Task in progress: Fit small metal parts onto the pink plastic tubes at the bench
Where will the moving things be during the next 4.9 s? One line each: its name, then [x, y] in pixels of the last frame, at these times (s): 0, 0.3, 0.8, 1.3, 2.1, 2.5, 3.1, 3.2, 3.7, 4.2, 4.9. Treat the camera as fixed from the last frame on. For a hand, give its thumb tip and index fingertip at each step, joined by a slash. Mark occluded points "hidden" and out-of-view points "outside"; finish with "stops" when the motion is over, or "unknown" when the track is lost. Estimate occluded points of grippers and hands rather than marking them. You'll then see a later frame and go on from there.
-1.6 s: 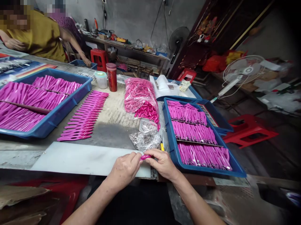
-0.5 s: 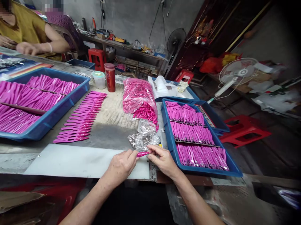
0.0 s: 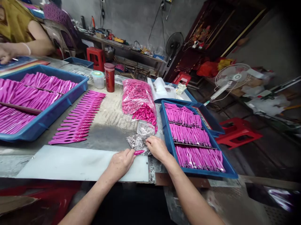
right hand: [147, 142]/[146, 144] [146, 142]/[146, 145] [146, 143]/[145, 145] [145, 142]/[146, 145] [141, 152]/[143, 158] [142, 153]/[142, 158] [148, 141]/[147, 145] [148, 141]/[147, 144] [146, 143]/[146, 145] [146, 143]/[145, 144] [141, 152]/[142, 158]

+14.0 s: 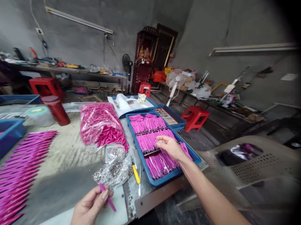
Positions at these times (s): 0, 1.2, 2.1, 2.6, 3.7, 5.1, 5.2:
pink plastic tube piece: hidden [111, 202] [113, 204] [110, 220] [109, 197] [104, 192] [105, 196]
pink plastic tube piece: hidden [118, 210] [117, 212] outside [107, 206] [102, 202] [102, 206]
right hand: [156, 143]/[156, 142] [112, 202]/[115, 207] [112, 202]/[116, 209] [114, 202]/[119, 208] [113, 177]/[118, 183] [108, 178]/[113, 185] [110, 178]/[114, 185]

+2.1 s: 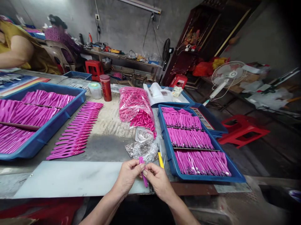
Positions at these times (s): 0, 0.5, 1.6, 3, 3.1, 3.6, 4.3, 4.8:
pink plastic tube piece: [143, 171] [140, 180] [140, 165] [138, 159] [138, 162] [142, 156] [136, 152] [135, 151]
pink plastic tube piece: [145, 178] [138, 186] [138, 170] [136, 165] [135, 168] hidden hidden hidden
left hand: [146, 164]/[144, 170] [146, 174]/[142, 185] [147, 158]/[144, 165] [143, 156]/[139, 164] [144, 157]/[142, 165] [142, 157]/[143, 156] [134, 154]/[135, 152] [133, 153]/[135, 150]
right hand: [143, 169]/[144, 175] [145, 169]/[148, 176] [144, 151]/[148, 157] [142, 150]/[145, 157] [143, 151]/[146, 158] [145, 151]/[148, 159] [143, 116]/[144, 118] [141, 118]/[141, 119]

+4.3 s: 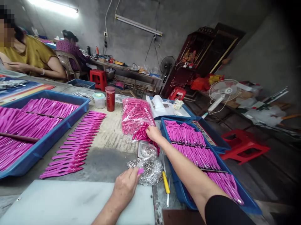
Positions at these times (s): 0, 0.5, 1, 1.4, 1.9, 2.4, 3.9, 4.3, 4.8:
pink plastic tube piece: [140, 171] [139, 170] [140, 174] [146, 185] [149, 192] [149, 193] [147, 199] stops
small glossy pink tip: hidden [145, 127] [156, 151] [159, 175] [159, 186] [157, 188] [154, 197] stops
left hand: [138, 174]/[139, 171] [137, 173]/[139, 169] [139, 178]/[141, 172] [144, 189]/[146, 183] [148, 198]/[149, 191] [147, 198]/[148, 191] [147, 203]/[148, 197] [146, 204]/[147, 201] [146, 203]/[147, 203]
right hand: [147, 130]/[147, 131] [145, 131]/[145, 133] [156, 155]/[157, 154] [160, 171]/[159, 167] [162, 179]/[161, 178] [160, 180]/[162, 186] [152, 200]/[147, 197] [151, 202]/[147, 200] [151, 202]/[146, 200]

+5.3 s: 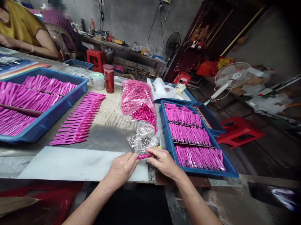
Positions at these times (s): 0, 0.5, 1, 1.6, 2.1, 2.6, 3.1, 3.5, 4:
small glossy pink tip: [145, 156] [141, 155] [141, 154] [141, 155] [141, 154] [139, 156] [138, 156] [141, 154] [141, 154]
right hand: [147, 158]/[143, 152] [148, 141]/[148, 144] [146, 143]/[145, 144] [146, 141]/[147, 144] [145, 144]/[148, 149] [140, 152]/[144, 157] [140, 152]/[141, 156] [148, 140]/[147, 143] [146, 143]/[147, 145]

